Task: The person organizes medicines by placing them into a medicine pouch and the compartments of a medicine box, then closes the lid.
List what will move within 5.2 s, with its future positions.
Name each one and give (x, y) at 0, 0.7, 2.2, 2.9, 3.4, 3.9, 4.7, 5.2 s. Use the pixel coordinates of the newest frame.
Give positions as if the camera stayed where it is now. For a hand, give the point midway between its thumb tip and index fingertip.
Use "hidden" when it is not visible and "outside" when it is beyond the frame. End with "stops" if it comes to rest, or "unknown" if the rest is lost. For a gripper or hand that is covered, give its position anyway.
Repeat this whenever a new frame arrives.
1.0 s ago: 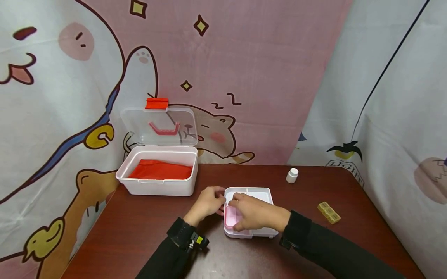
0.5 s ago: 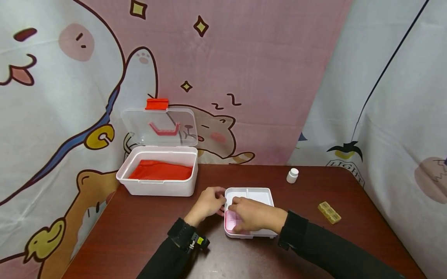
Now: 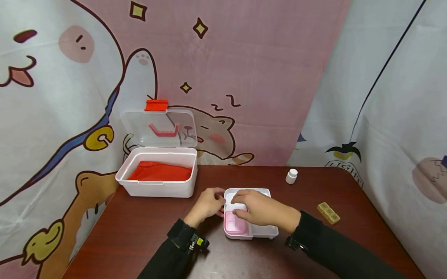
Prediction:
yellow rectangular pill case: (328, 213) hidden (324, 210) (325, 210) (304, 199) (271, 210) (261, 225) (262, 226)
right hand: (236, 210) (282, 195) (330, 210) (330, 208) (307, 201) (270, 212) (260, 227) (260, 227)

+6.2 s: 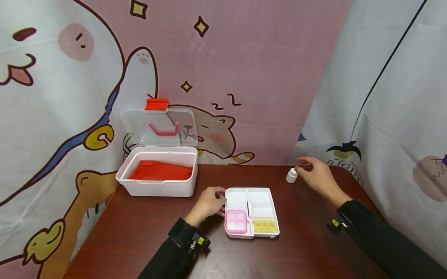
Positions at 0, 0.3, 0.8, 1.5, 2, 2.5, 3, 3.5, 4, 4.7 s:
small white medicine bottle: (292, 176) (292, 176) (291, 176) (292, 169) (278, 165) (262, 179) (257, 195) stops
right hand: (299, 165) (296, 167) (296, 174) (296, 167) (282, 164) (263, 181) (258, 196) (257, 199) (268, 189) (276, 207)

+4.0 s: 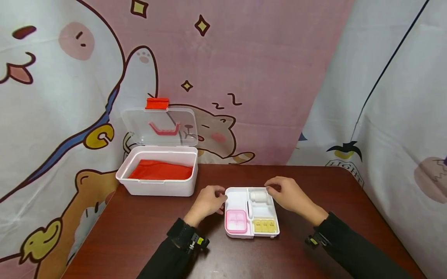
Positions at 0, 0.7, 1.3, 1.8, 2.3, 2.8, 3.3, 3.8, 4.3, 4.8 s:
pink square pill case: (236, 221) (236, 221) (236, 221) (221, 205) (180, 176) (146, 166) (137, 166) (129, 164) stops
yellow rectangular pill case: (264, 226) (264, 226) (264, 226) (252, 207) (210, 179) (174, 169) (161, 169) (152, 168) stops
small white medicine bottle: (259, 197) (259, 197) (259, 197) (248, 178) (211, 154) (179, 146) (170, 147) (162, 145) (160, 145) (160, 148)
white compartment tray: (251, 212) (251, 212) (251, 211) (238, 194) (197, 167) (163, 158) (155, 158) (147, 158) stops
left hand: (228, 195) (228, 206) (229, 209) (214, 192) (175, 165) (143, 155) (134, 156) (127, 154) (125, 155) (126, 159)
right hand: (268, 189) (276, 207) (275, 210) (264, 190) (225, 163) (190, 154) (178, 155) (168, 157) stops

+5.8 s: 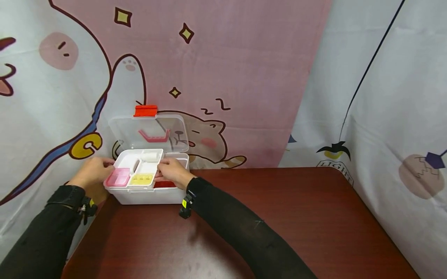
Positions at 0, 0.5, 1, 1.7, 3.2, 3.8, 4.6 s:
pink square pill case: (118, 177) (118, 179) (119, 180) (119, 180) (132, 189) (148, 196) (203, 212)
yellow rectangular pill case: (142, 180) (142, 181) (142, 181) (142, 181) (158, 189) (176, 196) (233, 214)
small white medicine bottle: (149, 157) (150, 160) (151, 161) (151, 161) (163, 166) (177, 171) (230, 185)
white compartment tray: (135, 169) (136, 171) (137, 171) (137, 171) (149, 179) (165, 185) (219, 201)
white medicine box with clear lid: (148, 174) (148, 174) (148, 174) (148, 175) (162, 181) (179, 187) (236, 200)
right hand: (157, 167) (156, 171) (158, 174) (187, 149) (202, 156) (215, 154) (275, 164)

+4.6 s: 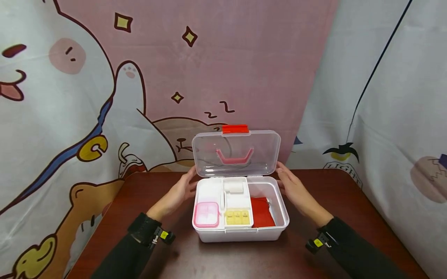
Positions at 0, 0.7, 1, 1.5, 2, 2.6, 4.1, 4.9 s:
pink square pill case: (207, 215) (219, 216) (219, 215) (219, 216) (219, 213) (217, 207) (221, 209) (216, 196)
yellow rectangular pill case: (237, 217) (251, 220) (251, 220) (251, 220) (251, 217) (247, 211) (247, 208) (242, 194)
small white medicine bottle: (234, 188) (246, 189) (246, 189) (246, 189) (245, 186) (244, 183) hidden hidden
white compartment tray: (223, 203) (236, 204) (235, 204) (236, 205) (236, 202) (233, 198) (235, 199) (230, 187)
white medicine box with clear lid: (240, 202) (254, 205) (254, 205) (254, 206) (253, 203) (251, 201) (249, 202) (243, 190)
left hand: (198, 167) (208, 162) (207, 162) (208, 161) (207, 160) (207, 163) (227, 212) (222, 198)
right hand: (280, 166) (295, 162) (294, 160) (297, 159) (295, 157) (293, 162) (275, 211) (268, 197)

